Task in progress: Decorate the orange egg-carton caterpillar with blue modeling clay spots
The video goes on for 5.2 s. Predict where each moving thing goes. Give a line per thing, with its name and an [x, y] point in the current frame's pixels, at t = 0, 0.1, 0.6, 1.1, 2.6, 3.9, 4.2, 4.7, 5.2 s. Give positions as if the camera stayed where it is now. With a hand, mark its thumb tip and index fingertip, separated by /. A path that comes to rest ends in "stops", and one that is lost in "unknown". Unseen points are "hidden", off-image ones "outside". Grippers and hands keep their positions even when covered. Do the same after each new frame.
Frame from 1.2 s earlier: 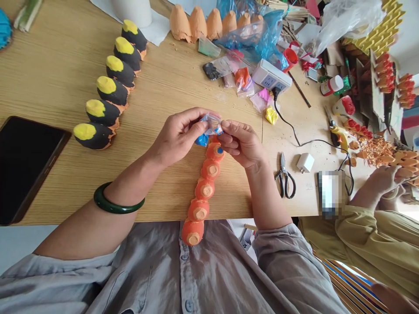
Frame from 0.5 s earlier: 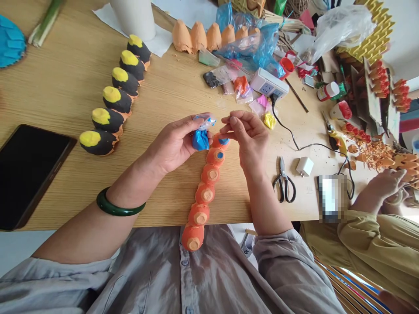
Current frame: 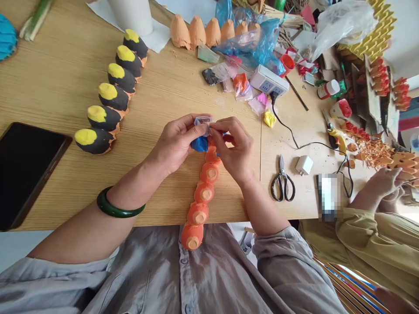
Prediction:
small clear bag of blue clay: [201, 136] [201, 134] [201, 134] [201, 136] [200, 141] [197, 140] [201, 136] [203, 139] [195, 144]
small piece of blue clay: hidden hidden [229, 118] [218, 122] hidden hidden hidden hidden hidden
left hand: [216, 123]/[210, 118] [214, 123]/[208, 116] [212, 120]/[209, 116] [210, 123]/[210, 117] [213, 126]/[210, 110] [208, 144]/[212, 112] [208, 133]/[210, 130] [206, 132]/[207, 135] [206, 133]/[202, 137]
right hand: [212, 128]/[209, 130] [220, 123]/[217, 125] [223, 116]/[222, 123] [215, 119]/[216, 125] [215, 121]/[216, 125] [207, 138]/[206, 141] [213, 130]/[215, 137] [210, 130]/[213, 140] [209, 136]/[211, 143]

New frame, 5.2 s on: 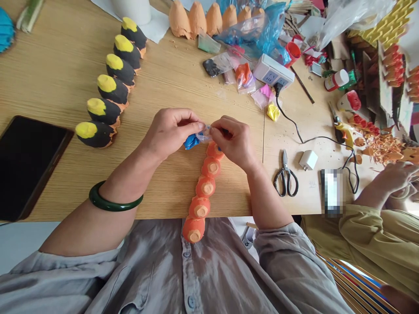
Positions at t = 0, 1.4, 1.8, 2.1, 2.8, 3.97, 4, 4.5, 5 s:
small piece of blue clay: hidden [229, 117] [224, 117] [220, 116] [228, 111] [231, 111] [225, 113] [238, 107] [223, 113]
left hand: [207, 126]/[203, 130] [217, 126]/[212, 126] [212, 121]/[209, 120] [216, 122]/[210, 122] [223, 129]/[215, 125] [222, 133]/[214, 129] [222, 134]/[214, 129] [218, 128]/[212, 125] [219, 129]/[210, 126]
right hand: [210, 129]/[212, 136] [221, 113]/[224, 115] [234, 104]/[231, 105] [215, 116]/[213, 118] [221, 109]/[220, 119] [221, 111]/[219, 120] [217, 113]/[217, 122] [230, 105]/[223, 117] [223, 110]/[218, 118]

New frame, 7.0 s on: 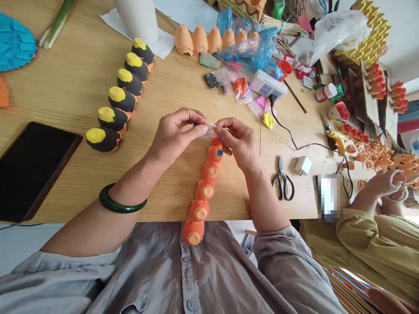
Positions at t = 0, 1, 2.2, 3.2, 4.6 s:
left hand: [210, 128]/[204, 126] [216, 135]/[209, 130] [211, 110]/[206, 125] [202, 116]/[196, 130] [206, 118]/[198, 130]
right hand: [211, 123]/[216, 132] [210, 121]/[226, 127] [211, 116]/[220, 126] [213, 120]/[214, 129] [212, 121]/[215, 133]

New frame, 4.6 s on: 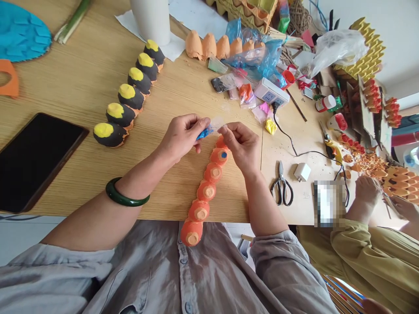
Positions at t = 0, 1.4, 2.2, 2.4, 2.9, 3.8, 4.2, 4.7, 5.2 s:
small clear bag of blue clay: [209, 130] [204, 138] [205, 145] [207, 147] [207, 145] [245, 94] stops
small piece of blue clay: hidden hidden hidden hidden hidden hidden [252, 117] [222, 137] [223, 146]
right hand: [220, 123]/[220, 135] [215, 128]/[220, 134] [212, 130]/[221, 143] [213, 129]/[219, 143] [217, 128]/[224, 144] [253, 88]/[262, 102] [273, 93]/[257, 101] [251, 117]/[221, 114] [223, 134]/[225, 140]

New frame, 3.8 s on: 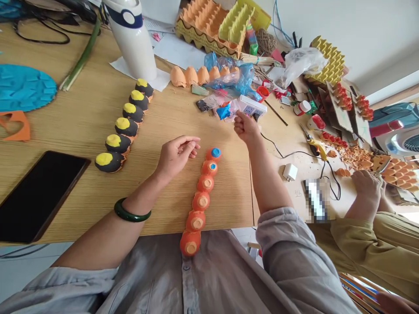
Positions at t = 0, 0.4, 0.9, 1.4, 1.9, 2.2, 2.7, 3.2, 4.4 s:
orange egg-carton caterpillar: [204, 193] [204, 193] [204, 193] [204, 193] [204, 193] [204, 193] [201, 191] [200, 192] [204, 166]
small piece of blue clay: hidden [234, 130] [208, 151] [211, 159] [213, 165] [211, 166] [209, 164] [203, 161] [204, 146]
left hand: [198, 142]/[200, 141] [199, 143]/[204, 141] [208, 151]/[211, 150] [216, 150]/[211, 154] [207, 154]/[210, 154] [203, 157]/[204, 152] [205, 155]/[202, 158] [206, 161]/[206, 154] [213, 148]/[200, 132]
right hand: [233, 105]/[242, 116] [247, 109]/[236, 116] [227, 133]/[205, 132] [206, 150]/[210, 154] [213, 165]/[210, 167] [214, 167]/[206, 166] [220, 159]/[218, 163] [215, 160]/[211, 162] [206, 134]/[201, 140]

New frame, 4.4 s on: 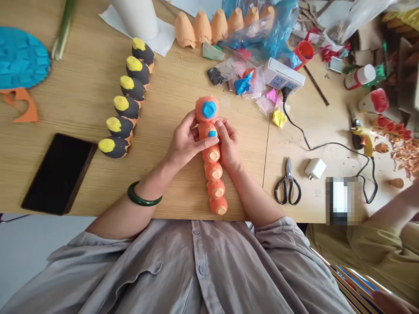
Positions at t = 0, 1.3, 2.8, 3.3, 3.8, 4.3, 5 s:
small piece of blue clay: [213, 133] [214, 140] [206, 143] [204, 143] [212, 137] [209, 138] [208, 139]
left hand: [222, 140]/[209, 115] [217, 133]/[211, 124] [209, 137]/[207, 126] [207, 133]/[205, 123] [210, 136]/[211, 121] [214, 139]/[208, 121] [210, 140]/[211, 121]
right hand: [215, 119]/[210, 125] [212, 117]/[206, 125] [205, 120]/[207, 126] [205, 122]/[206, 126] [213, 119]/[209, 123] [208, 119]/[209, 125] [209, 120]/[208, 124]

